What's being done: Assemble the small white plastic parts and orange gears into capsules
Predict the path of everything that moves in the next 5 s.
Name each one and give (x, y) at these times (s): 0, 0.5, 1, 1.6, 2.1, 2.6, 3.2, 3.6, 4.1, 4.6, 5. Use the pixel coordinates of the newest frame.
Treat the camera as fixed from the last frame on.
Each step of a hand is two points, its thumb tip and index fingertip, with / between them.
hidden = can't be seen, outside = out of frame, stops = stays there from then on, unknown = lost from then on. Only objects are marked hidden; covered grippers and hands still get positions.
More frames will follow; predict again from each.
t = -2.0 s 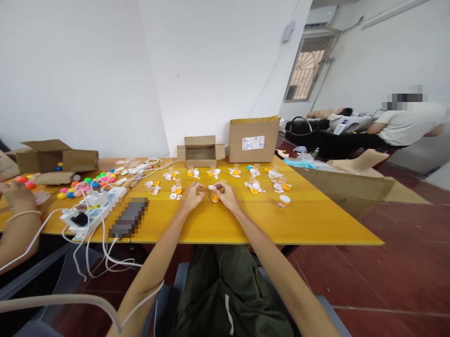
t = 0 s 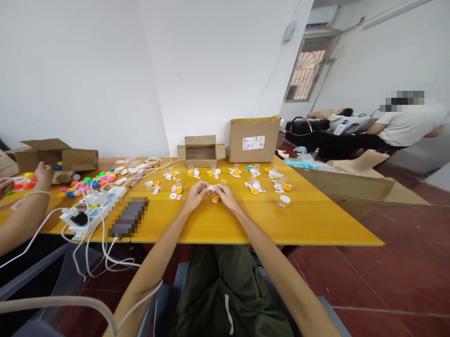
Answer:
small white plastic mechanism: (210, 187) (209, 188) (204, 184) (202, 183) (201, 183) (204, 185) (208, 189) (209, 189) (209, 189) (210, 189) (215, 184)
left hand: (211, 189)/(209, 189) (212, 190)/(210, 187) (206, 184)/(204, 184) (204, 182)/(202, 183) (202, 183)/(200, 184) (206, 185)/(204, 186) (212, 190)/(210, 190) (213, 190)/(209, 191) (212, 189)/(208, 189) (212, 190)/(209, 188) (216, 200)/(215, 189)
right hand: (210, 185)/(212, 194) (209, 186)/(212, 195) (203, 200)/(207, 197) (205, 197)/(210, 194) (206, 197)/(209, 193) (208, 192)/(209, 189) (209, 191)/(208, 191) (210, 191)/(209, 191) (211, 189)/(209, 190) (211, 190)/(208, 190) (215, 186)/(210, 183)

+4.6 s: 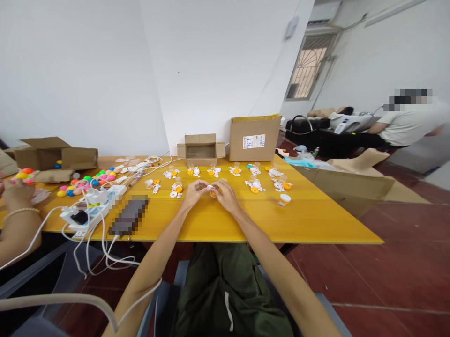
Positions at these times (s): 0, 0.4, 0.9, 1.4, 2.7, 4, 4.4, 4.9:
left hand: (212, 189)/(209, 187) (216, 199)/(215, 187) (216, 196)/(214, 194) (216, 197)/(213, 196) (215, 197)/(212, 196) (214, 196)/(212, 195) (214, 191)/(212, 188) (214, 192)/(212, 187)

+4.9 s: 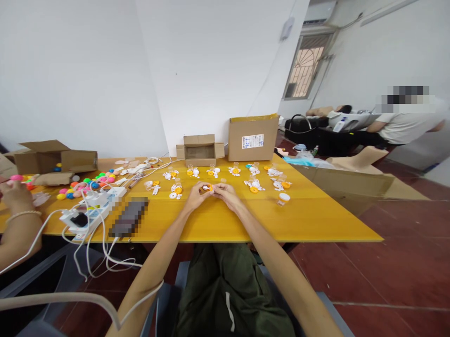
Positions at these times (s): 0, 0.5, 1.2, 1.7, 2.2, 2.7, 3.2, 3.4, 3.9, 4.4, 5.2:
clear plastic capsule shell: (223, 181) (223, 181) (223, 181) (223, 181) (223, 181) (223, 181) (223, 181) (222, 182) (221, 185) (216, 185) (212, 187)
right hand: (210, 188)/(211, 189) (211, 189)/(211, 190) (209, 188)/(211, 190) (209, 186)/(209, 190) (210, 186)/(208, 192) (209, 184)/(209, 195) (214, 181)/(213, 190) (221, 183)/(217, 177) (220, 186)/(216, 182) (212, 185)/(211, 183) (209, 187)/(210, 185)

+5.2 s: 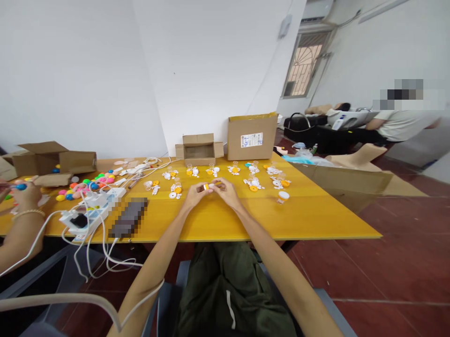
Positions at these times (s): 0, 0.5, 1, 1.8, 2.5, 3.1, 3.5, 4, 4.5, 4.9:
left hand: (214, 191)/(212, 186) (212, 186)/(212, 185) (209, 181)/(208, 189) (210, 182)/(208, 189) (208, 180)/(205, 191) stops
right hand: (209, 187)/(210, 185) (209, 187)/(209, 184) (208, 188)/(209, 185) (206, 187)/(209, 188) (207, 192)/(207, 189) (205, 191)/(207, 191) (208, 193)/(207, 190) (205, 189)/(208, 194) (204, 192)/(211, 197) (204, 195)/(209, 191)

